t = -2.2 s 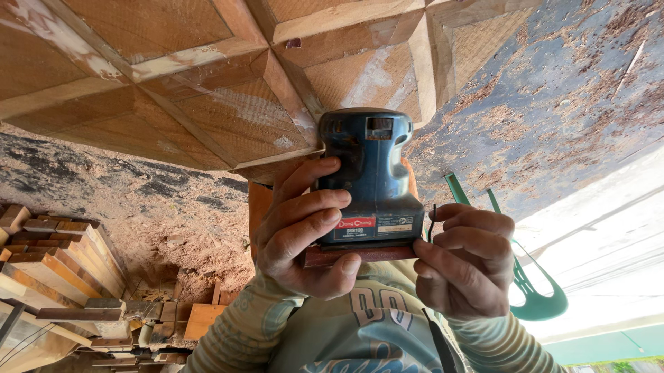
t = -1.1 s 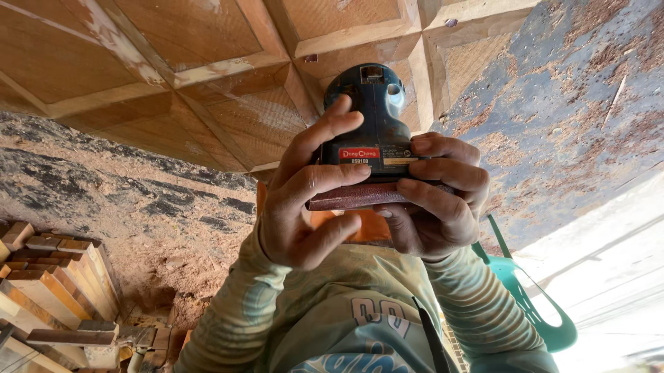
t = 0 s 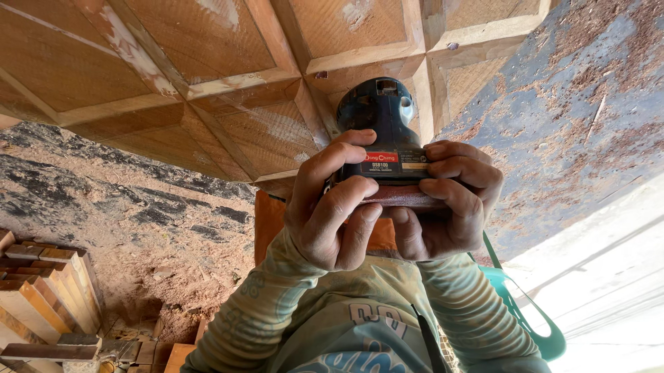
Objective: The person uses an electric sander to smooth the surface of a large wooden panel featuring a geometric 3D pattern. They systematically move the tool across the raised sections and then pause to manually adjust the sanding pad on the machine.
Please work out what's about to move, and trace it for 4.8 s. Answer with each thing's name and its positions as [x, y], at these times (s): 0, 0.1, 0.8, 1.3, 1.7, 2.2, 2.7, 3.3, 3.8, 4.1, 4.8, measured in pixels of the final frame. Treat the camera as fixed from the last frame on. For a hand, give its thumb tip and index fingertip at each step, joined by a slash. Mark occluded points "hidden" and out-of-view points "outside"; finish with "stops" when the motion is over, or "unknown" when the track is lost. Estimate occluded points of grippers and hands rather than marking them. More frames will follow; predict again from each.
blue electric palm sander: [380, 141] [379, 143] [383, 142] [380, 145] [374, 157] [375, 157] [371, 152] [368, 153] [362, 145] [365, 142] [367, 127]
left hand: [375, 199]/[368, 180] [373, 201]/[366, 179] [379, 215]/[356, 189] [381, 218]/[344, 178] [379, 233]/[338, 204] [375, 226]/[342, 207] [373, 207]/[332, 198] [366, 214]/[342, 199] [355, 216]/[337, 192] [356, 203]/[344, 186] [355, 191]/[341, 165]
right hand: [389, 207]/[426, 184] [389, 208]/[426, 183] [387, 213]/[425, 192] [388, 217]/[427, 193] [375, 225]/[420, 209] [378, 226]/[416, 210] [373, 222]/[413, 209] [369, 221]/[409, 207] [362, 217]/[404, 199] [363, 209]/[405, 191] [372, 204]/[406, 176]

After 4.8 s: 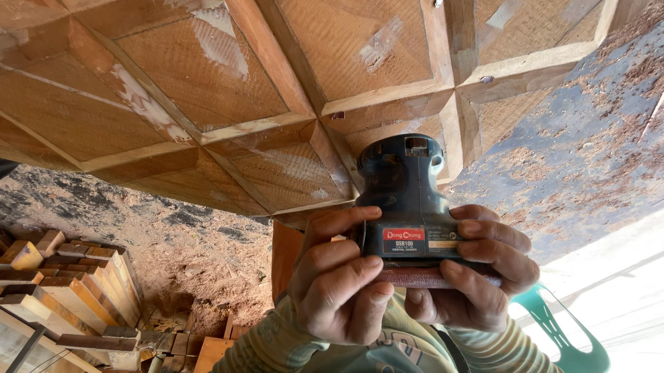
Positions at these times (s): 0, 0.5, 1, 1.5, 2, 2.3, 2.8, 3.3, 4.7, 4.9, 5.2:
blue electric palm sander: [404, 207] [406, 208] [405, 207] [400, 195] [403, 192] [401, 191] [399, 185] [396, 181] [403, 182] [405, 183] [389, 196]
left hand: [389, 288]/[374, 259] [387, 284]/[367, 270] [396, 283]/[392, 268] [394, 277]/[387, 246] [397, 290]/[386, 254] [383, 277]/[377, 235] [377, 260]/[372, 227] [369, 257]/[355, 227] [397, 278]/[381, 238] [405, 280]/[385, 242] [384, 264]/[362, 245]
right hand: [409, 297]/[451, 270] [411, 300]/[456, 274] [407, 293]/[452, 270] [415, 283]/[442, 258] [419, 279]/[442, 252] [413, 277]/[441, 253] [411, 271]/[442, 245] [412, 269]/[488, 239] [427, 263]/[450, 230] [428, 266]/[453, 232] [424, 278]/[438, 247]

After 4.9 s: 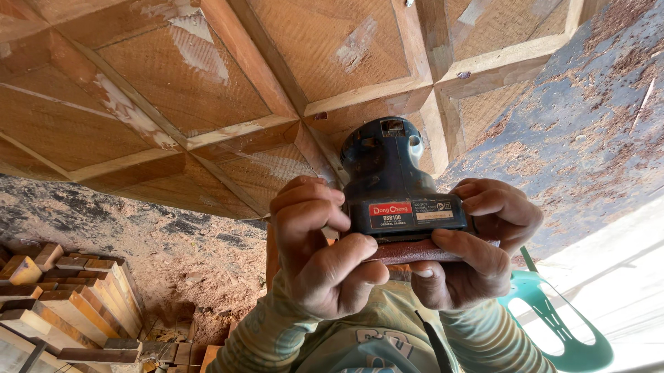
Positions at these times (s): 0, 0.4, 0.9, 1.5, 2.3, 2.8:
blue electric palm sander: [391, 188] [376, 202] [388, 190] [375, 175] [381, 177] [389, 195]
left hand: [395, 287]/[374, 249] [373, 271]/[350, 254] [379, 231]/[351, 226] [379, 202]/[358, 197] [369, 230]/[356, 202] [363, 230]/[355, 209]
right hand: [418, 270]/[442, 235] [416, 282]/[428, 251] unknown

